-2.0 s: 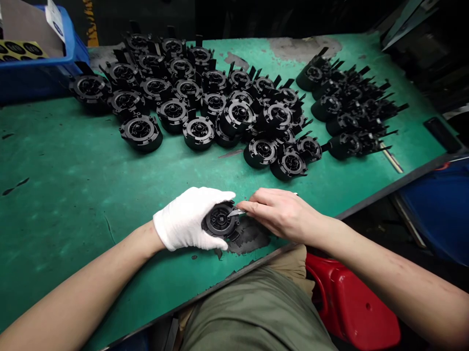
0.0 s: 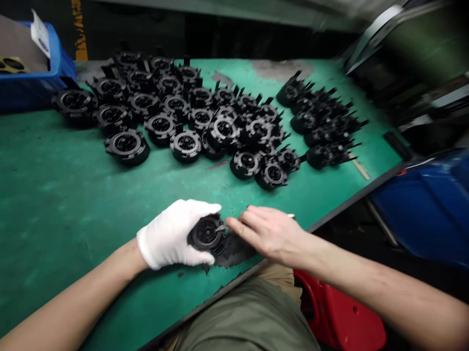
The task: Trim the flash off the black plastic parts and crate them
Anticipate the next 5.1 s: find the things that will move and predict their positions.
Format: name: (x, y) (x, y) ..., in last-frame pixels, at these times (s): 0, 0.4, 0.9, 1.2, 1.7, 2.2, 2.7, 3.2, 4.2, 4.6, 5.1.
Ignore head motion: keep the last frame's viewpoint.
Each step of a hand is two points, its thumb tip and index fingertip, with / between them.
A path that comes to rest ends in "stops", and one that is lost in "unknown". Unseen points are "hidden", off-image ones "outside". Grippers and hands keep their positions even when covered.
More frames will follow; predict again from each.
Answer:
round black plastic part: (208, 233) (209, 235) (210, 226) (209, 220) stops
metal trimming knife: (223, 227) (225, 228) (238, 208) (234, 205) (224, 213) (222, 213) (222, 212) (222, 213) (220, 209) stops
left hand: (213, 259)/(220, 209) (203, 245)/(220, 213) (205, 231)/(209, 204) (218, 242)/(207, 198) (217, 246)/(214, 195) (219, 249)/(214, 197) (220, 249)/(215, 198) (220, 249)/(215, 200) (219, 249)/(216, 203) (222, 247)/(214, 210) (222, 245)/(213, 210)
right hand: (245, 227)/(231, 219) (245, 232)/(231, 222) (249, 218)/(236, 202) (246, 217)/(236, 202) (240, 225)/(230, 209) (235, 222)/(226, 207) (235, 222)/(226, 207) (234, 222)/(225, 206) (244, 211)/(223, 202) (232, 214)/(226, 205) (232, 213)/(226, 205)

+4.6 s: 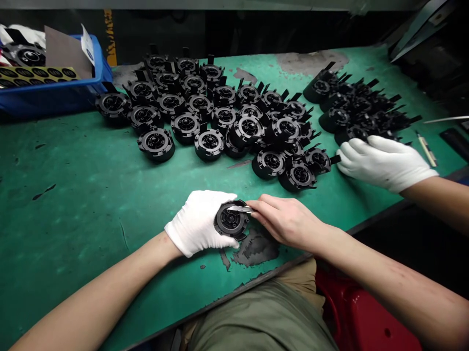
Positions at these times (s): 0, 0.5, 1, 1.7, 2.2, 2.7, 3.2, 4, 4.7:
left hand: (243, 247)/(236, 210) (244, 245)/(235, 210) (244, 246)/(237, 210) (245, 246)/(236, 210) (244, 247)/(239, 205) stops
right hand: (255, 215)/(248, 206) (255, 214)/(248, 205) (254, 214)/(247, 205) (255, 214)/(247, 205) (256, 210)/(248, 203) (256, 210)/(248, 202) (256, 211)/(249, 204) (257, 215)/(250, 207) (266, 212)/(250, 204)

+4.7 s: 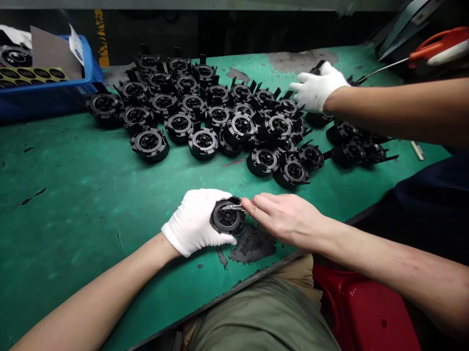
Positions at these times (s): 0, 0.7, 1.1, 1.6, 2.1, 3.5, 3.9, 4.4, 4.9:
round black plastic part: (228, 216) (225, 212) (229, 215) (238, 216) (239, 217) (240, 218) (240, 219) (226, 208) (223, 211)
metal trimming knife: (237, 207) (243, 201) (243, 219) (258, 222) (254, 220) (253, 220) (254, 222) (259, 219) (244, 215)
left hand: (238, 241)/(232, 200) (239, 245)/(217, 198) (241, 252)/(224, 199) (238, 241)/(226, 220) (235, 239)/(226, 218) (235, 240)/(225, 219) (235, 240)/(224, 219) (232, 228)/(214, 222) (238, 232)/(225, 189)
right hand: (261, 208)/(245, 201) (256, 210)/(250, 197) (254, 230)/(244, 218) (272, 224)/(262, 214) (267, 224)/(260, 214) (269, 222)/(258, 218) (274, 223)/(261, 220) (270, 225)/(262, 213) (255, 223)/(251, 213)

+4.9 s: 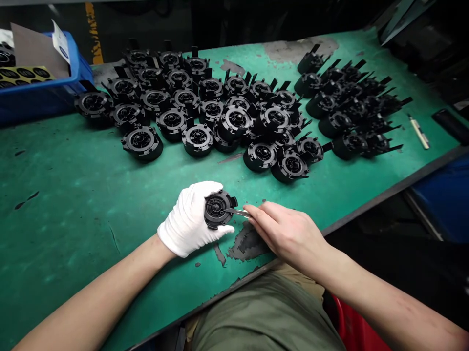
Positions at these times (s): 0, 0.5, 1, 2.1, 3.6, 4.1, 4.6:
round black plastic part: (218, 209) (218, 209) (218, 209) (214, 208) (214, 219) stops
metal trimming knife: (240, 212) (239, 212) (238, 214) (253, 201) (231, 210) stops
left hand: (234, 230)/(220, 186) (234, 230)/(221, 186) (235, 229)/(221, 187) (214, 220)/(218, 182) (214, 205)/(222, 199) stops
right hand: (252, 220)/(248, 209) (251, 219)/(247, 210) (266, 224)/(247, 210) (265, 213)/(254, 200) (243, 213)/(242, 208) (245, 217)/(240, 212) (242, 220)/(241, 213)

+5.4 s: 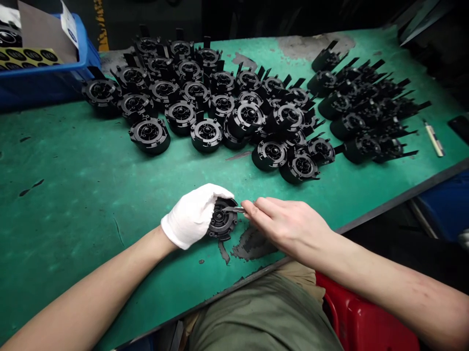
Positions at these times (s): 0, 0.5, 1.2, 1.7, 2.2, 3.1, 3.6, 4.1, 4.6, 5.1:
round black plastic part: (221, 217) (221, 217) (221, 217) (221, 218) (219, 223) (214, 233) stops
metal trimming knife: (237, 209) (237, 208) (237, 210) (237, 208) (250, 211) (233, 216) (232, 218) stops
right hand: (256, 213)/(247, 206) (256, 210)/(248, 205) (257, 214)/(247, 205) (259, 210)/(248, 205) (262, 216)/(253, 204) (246, 211)/(237, 206) (248, 212)/(237, 208) (246, 213)/(236, 209) (243, 213)/(233, 209) (240, 210)/(238, 208)

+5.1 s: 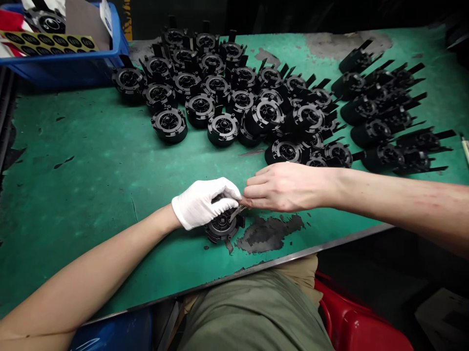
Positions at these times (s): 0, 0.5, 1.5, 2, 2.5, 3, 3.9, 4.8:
round black plastic part: (222, 222) (220, 223) (233, 223) (235, 211) (234, 212) (234, 212) (234, 211) (235, 207)
metal trimming knife: (237, 211) (239, 212) (254, 216) (263, 219) (250, 207) (253, 211) (251, 215) (261, 217)
left hand: (236, 200)/(238, 199) (235, 202)/(238, 202) (228, 195)/(234, 184) (239, 248)/(251, 191) (238, 246)/(250, 191) (238, 248)/(251, 192) (238, 246)/(252, 192) (241, 240)/(248, 185)
right hand: (250, 204)/(247, 203) (250, 204)/(249, 203) (264, 224)/(256, 207) (273, 229)/(268, 220) (262, 211)/(259, 205) (268, 217)/(260, 211) (269, 229)/(261, 222) (269, 233)/(266, 223)

